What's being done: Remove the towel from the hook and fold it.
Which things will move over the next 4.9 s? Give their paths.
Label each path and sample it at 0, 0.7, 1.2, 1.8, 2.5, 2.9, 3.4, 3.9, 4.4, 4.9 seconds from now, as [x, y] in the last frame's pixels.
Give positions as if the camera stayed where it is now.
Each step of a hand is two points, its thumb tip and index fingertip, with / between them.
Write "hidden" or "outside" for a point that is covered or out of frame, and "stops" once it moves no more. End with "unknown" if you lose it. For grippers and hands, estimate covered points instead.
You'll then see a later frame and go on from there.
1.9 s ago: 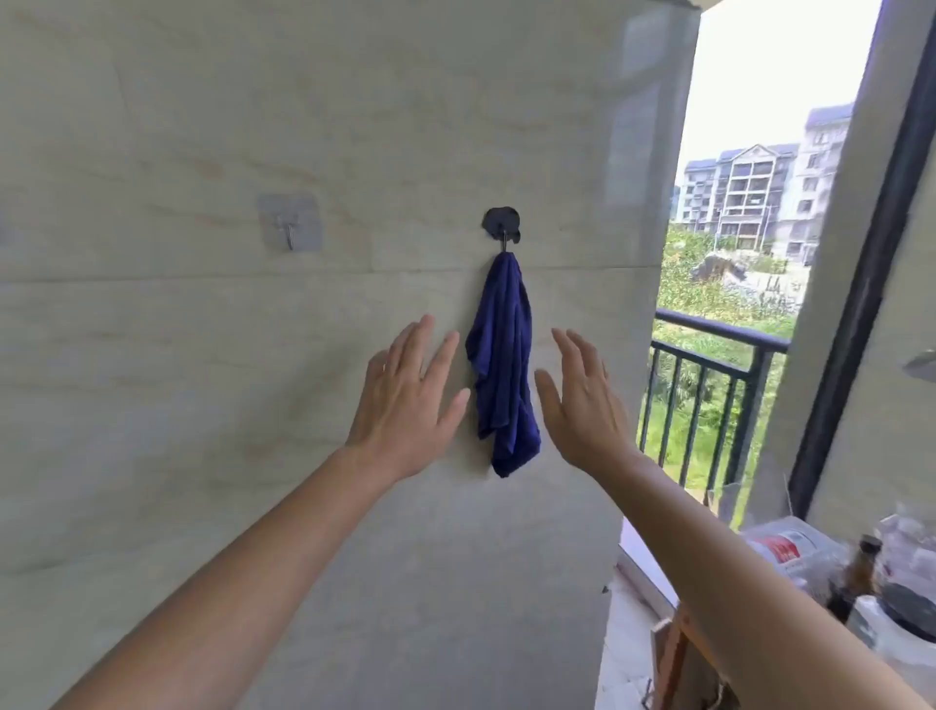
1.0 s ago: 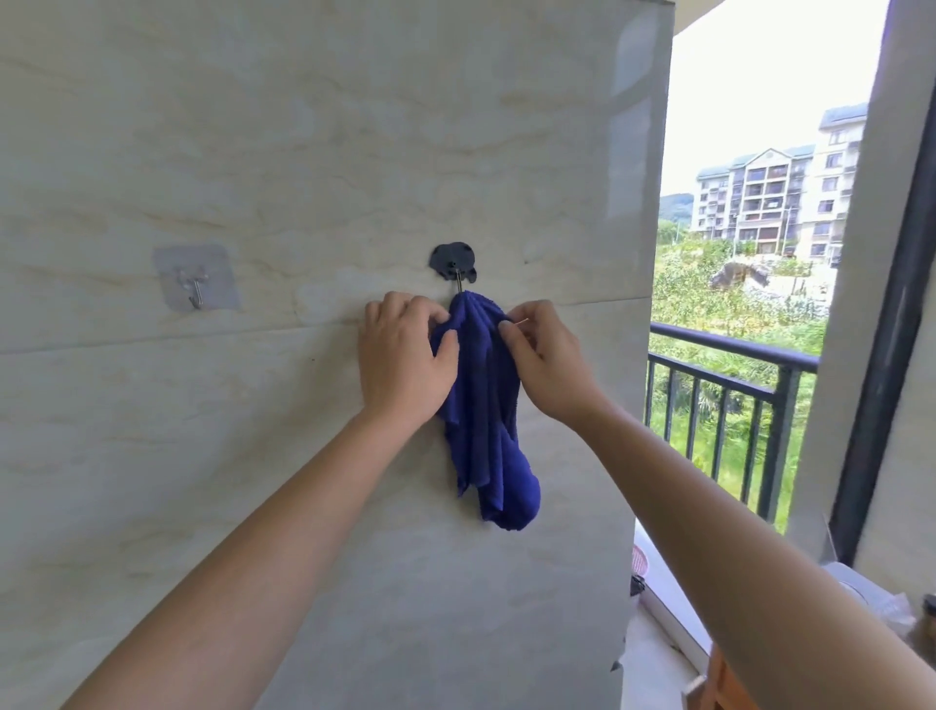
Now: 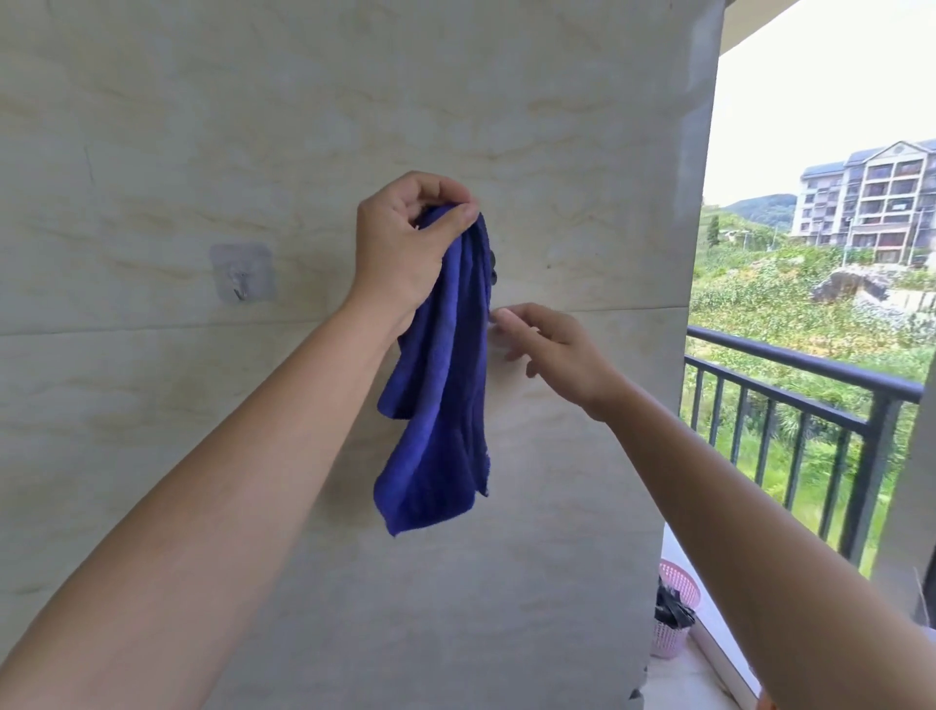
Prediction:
blue towel: [442, 384] [511, 419] [600, 690] outside hidden hidden hidden hidden hidden hidden
left hand: [470, 214]/[464, 202] [512, 297]/[508, 283] [580, 598]/[582, 591] outside unknown
right hand: [501, 312]/[487, 321] [585, 368]/[565, 387] [662, 615]/[648, 609] outside unknown

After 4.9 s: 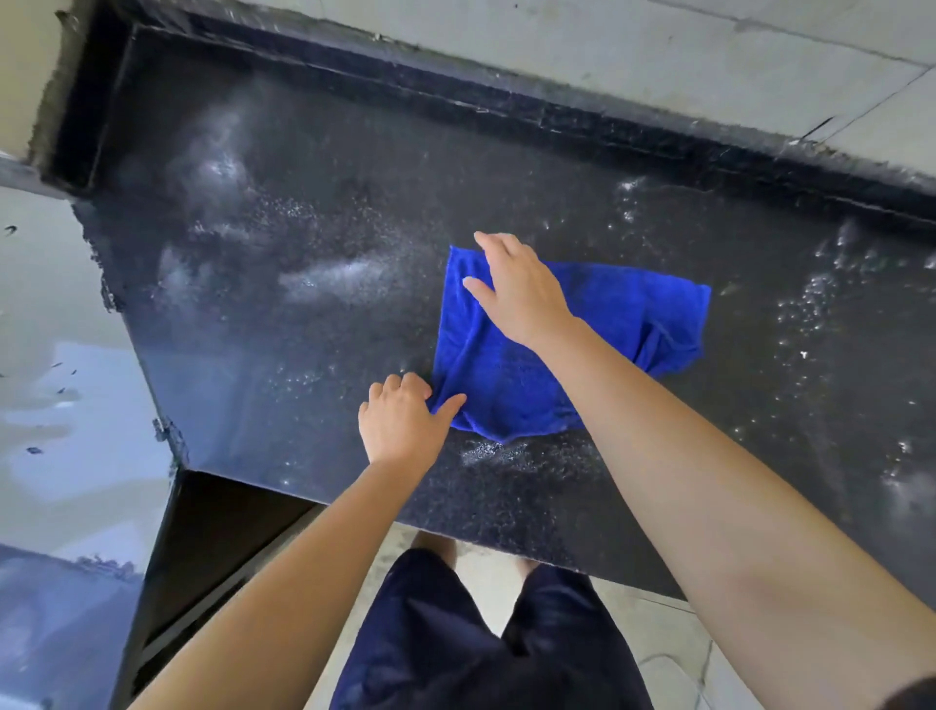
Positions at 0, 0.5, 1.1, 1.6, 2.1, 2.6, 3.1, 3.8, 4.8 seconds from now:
blue towel: [548, 359] [575, 353] [902, 161] [616, 357] [614, 371] [587, 360] [564, 338] [562, 339] [581, 353]
left hand: [459, 393]/[424, 395] [496, 359]/[469, 366] [739, 30]/[715, 12] [492, 434]/[484, 431] [524, 403]/[493, 409] [596, 271]/[575, 275] [480, 230]/[473, 237] [468, 261]/[443, 250] [478, 432]/[486, 411]
right hand: [472, 277]/[483, 235] [631, 267]/[620, 261] outside [699, 444]/[677, 431] [695, 443]/[694, 473] [648, 305]/[651, 267] [624, 311]/[635, 276] [624, 306]/[635, 272] [646, 468]/[642, 461]

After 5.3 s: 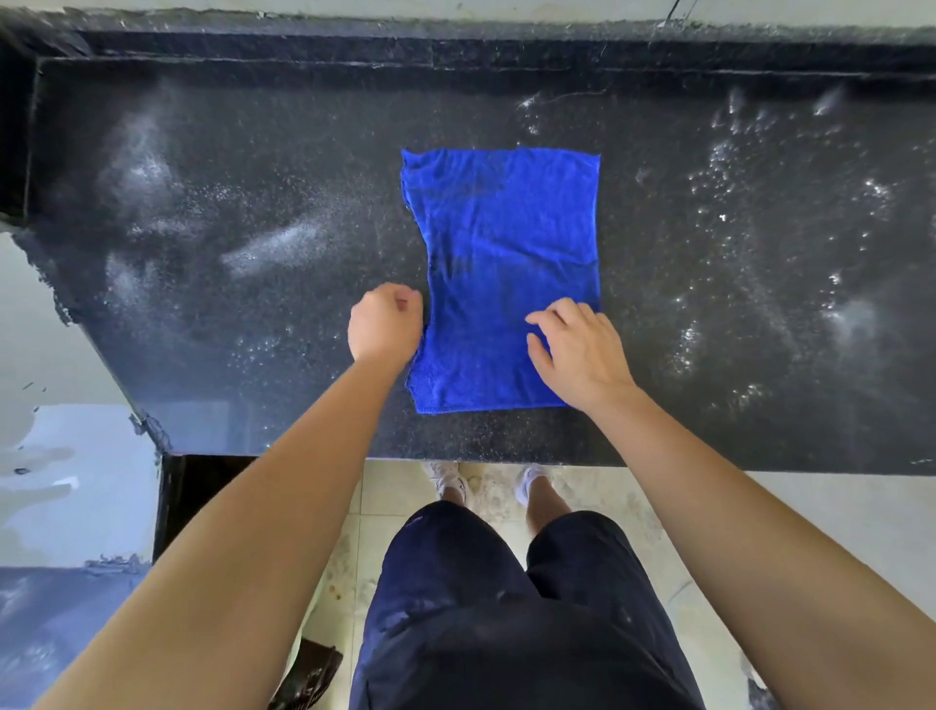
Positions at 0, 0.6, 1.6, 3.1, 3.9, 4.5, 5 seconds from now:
blue towel: [507, 278] [498, 284] [474, 275] [484, 274] [494, 254] [484, 315] [493, 324]
left hand: [409, 296]/[419, 312] [425, 296]/[425, 297] [420, 239]/[402, 245] [448, 286]/[432, 230] [399, 126]/[410, 112] [384, 392]/[399, 377] [469, 350]/[460, 302]
right hand: [537, 337]/[536, 322] [469, 230]/[461, 246] [468, 238]/[469, 209] [502, 292]/[517, 245] [602, 122]/[610, 122] [584, 378]/[570, 371] [572, 319]/[585, 292]

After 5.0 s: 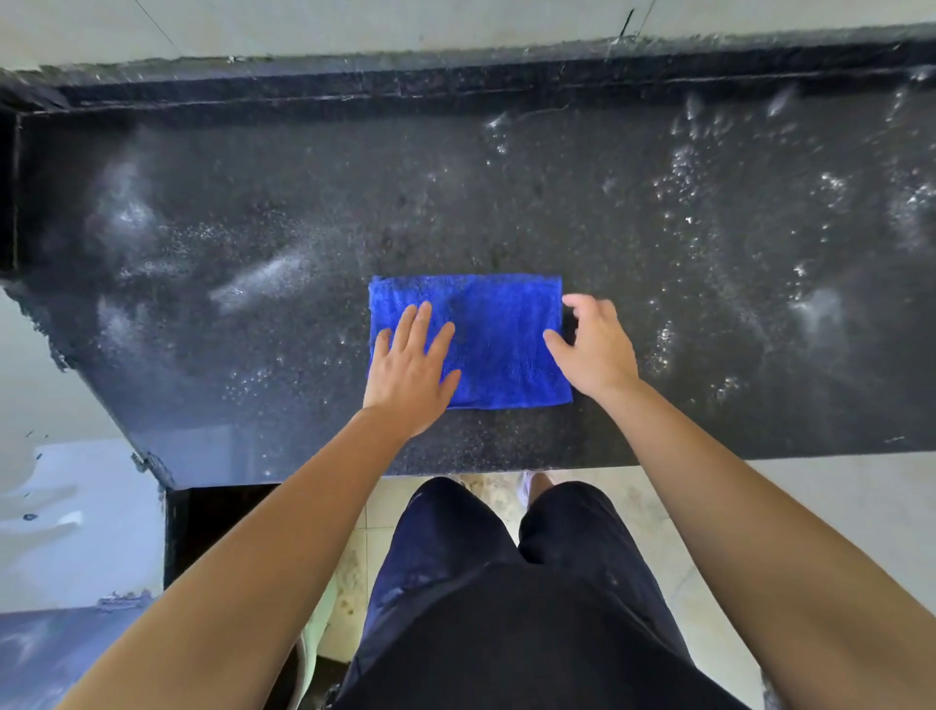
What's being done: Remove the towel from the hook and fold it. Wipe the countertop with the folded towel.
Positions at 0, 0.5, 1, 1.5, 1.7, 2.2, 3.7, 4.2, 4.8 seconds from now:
blue towel: [475, 340] [462, 340] [435, 331] [407, 345] [412, 345] [406, 337] [696, 348] outside [921, 373]
left hand: [455, 366]/[443, 321] [554, 409]/[533, 391] [469, 378]/[461, 380] [349, 376]/[338, 365] [380, 311]/[370, 261] [379, 286]/[389, 273] [577, 338]/[583, 282] [818, 392]/[809, 340] [786, 375]/[764, 322]
right hand: [551, 330]/[561, 302] [553, 287]/[547, 285] [501, 263]/[492, 268] [445, 288]/[440, 277] [449, 298]/[456, 259] [445, 291]/[456, 239] [712, 354]/[716, 336] outside [860, 377]/[901, 354]

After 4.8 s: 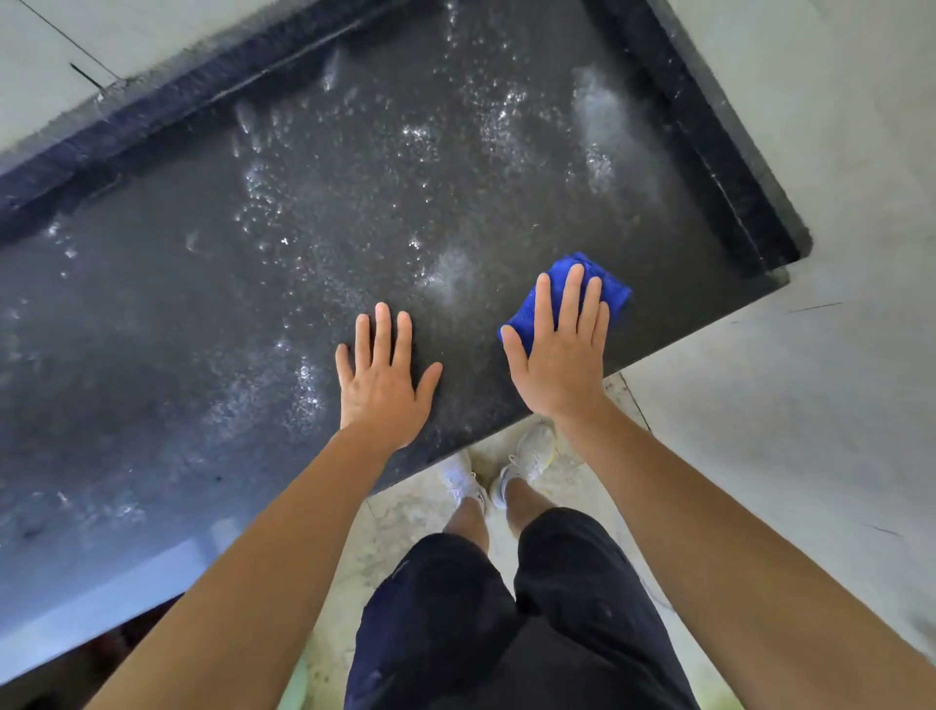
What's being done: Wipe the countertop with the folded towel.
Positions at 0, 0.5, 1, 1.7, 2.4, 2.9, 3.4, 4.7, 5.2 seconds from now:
blue towel: [567, 299] [504, 265] [581, 236] [638, 198] [675, 248] [640, 271] [590, 280] [593, 110] [599, 121]
left hand: [433, 363]/[398, 315] [430, 364]/[396, 316] [429, 364]/[398, 315] [530, 287]/[500, 243] [527, 285]/[500, 238] [527, 286]/[501, 236] [483, 266]/[466, 237] [395, 277]/[368, 256] [446, 182]/[368, 135]
right hand: [510, 330]/[550, 284] [467, 301]/[498, 248] [529, 249]/[578, 214] [590, 219]/[629, 175] [630, 282]/[662, 232] [598, 307]/[622, 257] [539, 304]/[574, 261] [539, 124]/[582, 85] [562, 160]/[585, 108]

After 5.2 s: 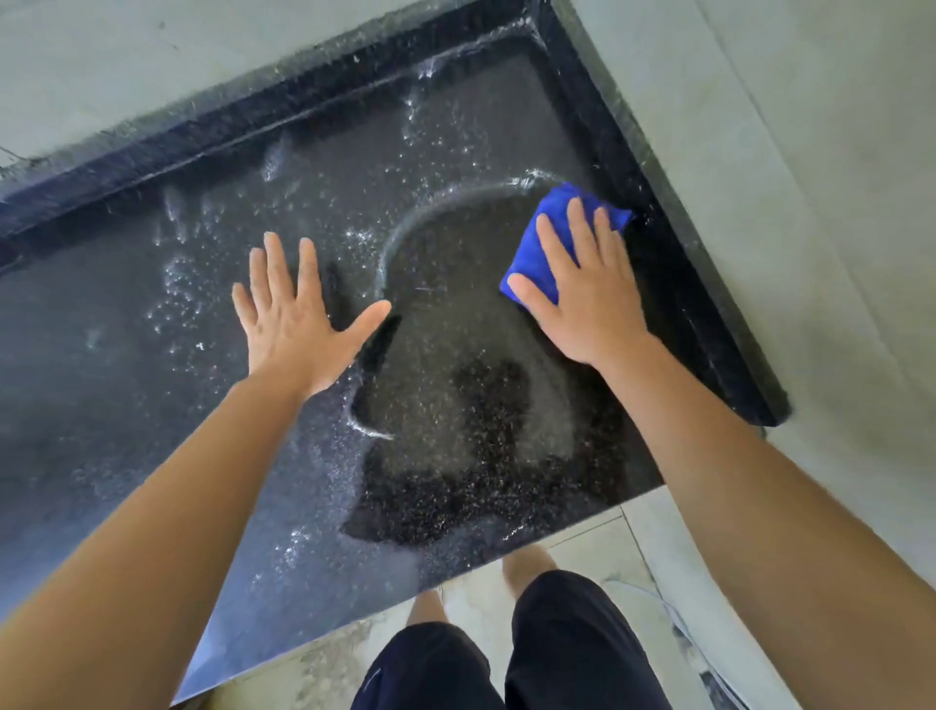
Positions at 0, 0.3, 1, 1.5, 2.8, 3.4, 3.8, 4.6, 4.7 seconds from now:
blue towel: [562, 243] [508, 160] [468, 74] [507, 78] [471, 185] [450, 141] [251, 220] [149, 243] [192, 221]
left hand: [384, 303]/[301, 241] [392, 294]/[319, 239] [390, 287]/[318, 234] [391, 287]/[319, 234] [277, 313]/[236, 270] [241, 337]/[207, 301] [235, 336]/[208, 300] [161, 380]/[111, 345] [160, 380]/[110, 345]
right hand: [518, 283]/[549, 225] [462, 184]/[499, 135] [418, 98]/[456, 52] [465, 104]/[504, 54] [432, 210]/[452, 164] [417, 158]/[446, 113] [243, 251]/[232, 206] [141, 280]/[128, 235] [187, 256]/[178, 212]

